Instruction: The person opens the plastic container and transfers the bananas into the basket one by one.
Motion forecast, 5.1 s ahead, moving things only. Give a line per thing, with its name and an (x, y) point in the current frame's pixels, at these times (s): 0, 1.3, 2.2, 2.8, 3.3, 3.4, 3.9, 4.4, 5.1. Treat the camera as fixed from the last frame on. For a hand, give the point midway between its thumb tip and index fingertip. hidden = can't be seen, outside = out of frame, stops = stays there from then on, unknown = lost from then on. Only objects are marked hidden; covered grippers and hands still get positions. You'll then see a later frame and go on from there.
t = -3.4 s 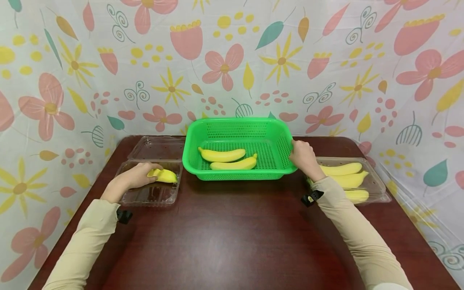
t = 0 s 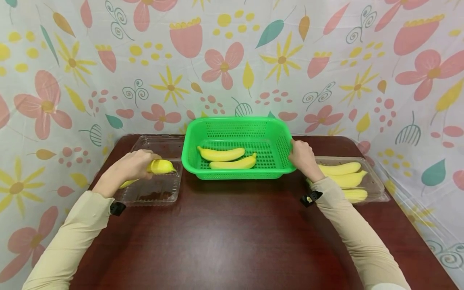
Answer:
yellow banana: (148, 169) (165, 159) (183, 153) (193, 151) (200, 150) (201, 150) (210, 148) (221, 150) (226, 160)
left hand: (164, 169) (179, 159) (197, 152) (205, 151) (211, 149) (213, 149) (222, 148) (232, 149) (233, 160)

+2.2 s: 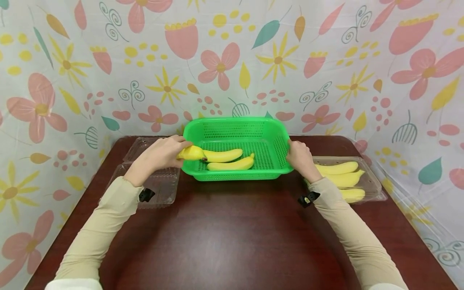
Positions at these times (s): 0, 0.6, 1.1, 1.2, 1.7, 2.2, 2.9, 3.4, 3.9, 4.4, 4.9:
yellow banana: (180, 155) (190, 153) (197, 151) (198, 151) (207, 149) (219, 151) (224, 161) (222, 166) stops
left hand: (194, 153) (203, 152) (208, 150) (210, 150) (219, 149) (230, 150) (230, 161) (239, 158) (261, 158) (263, 186) (274, 197)
right hand: (298, 145) (297, 148) (298, 150) (298, 150) (298, 149) (298, 149) (298, 145) (298, 145) (300, 144) (301, 148) (306, 155)

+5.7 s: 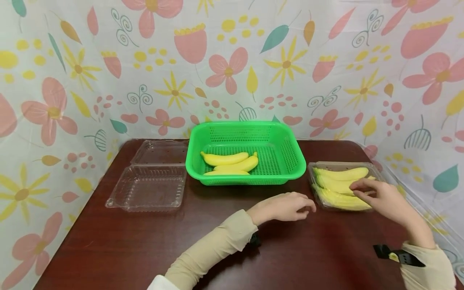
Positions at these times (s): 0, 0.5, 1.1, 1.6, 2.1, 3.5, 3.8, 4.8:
left hand: (317, 212) (334, 211) (335, 207) (331, 206) (331, 205) (334, 201) stops
right hand: (359, 190) (389, 207) (396, 216) (403, 214) (402, 210) (400, 202) (400, 202) (403, 206)

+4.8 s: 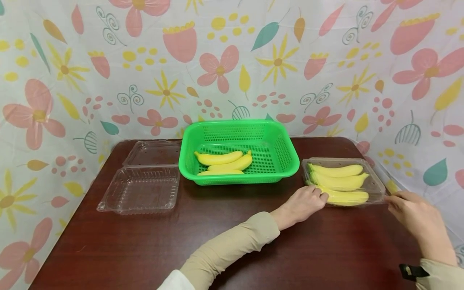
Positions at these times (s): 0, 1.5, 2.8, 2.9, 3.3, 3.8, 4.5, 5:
left hand: (326, 197) (322, 195) (323, 194) (322, 194) (321, 194) (320, 193) (329, 176) (329, 162)
right hand: (394, 201) (393, 203) (386, 200) (387, 200) (387, 201) (389, 200) (409, 176) (400, 161)

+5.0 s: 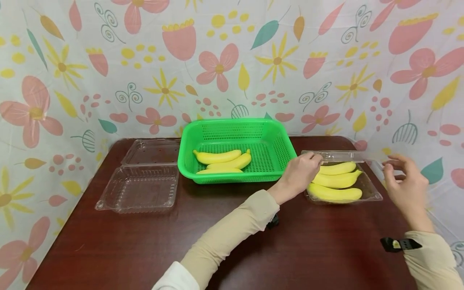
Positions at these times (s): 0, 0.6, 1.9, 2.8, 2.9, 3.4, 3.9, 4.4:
left hand: (327, 161) (320, 151) (259, 150) (191, 150) stops
right hand: (398, 160) (380, 142) (343, 163) (339, 168) (340, 168) (342, 172) (337, 181) (339, 181)

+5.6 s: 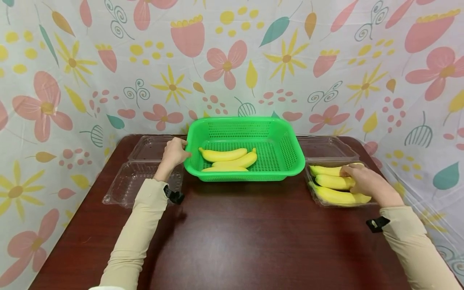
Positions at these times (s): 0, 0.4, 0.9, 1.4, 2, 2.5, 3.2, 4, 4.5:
yellow banana with green tip: (341, 183) (343, 183) (343, 184) (342, 184) (344, 180) (345, 175) (340, 166) (328, 157) (310, 153)
right hand: (354, 185) (355, 183) (359, 185) (360, 187) (365, 185) (363, 179) (356, 169) (343, 159) (327, 157)

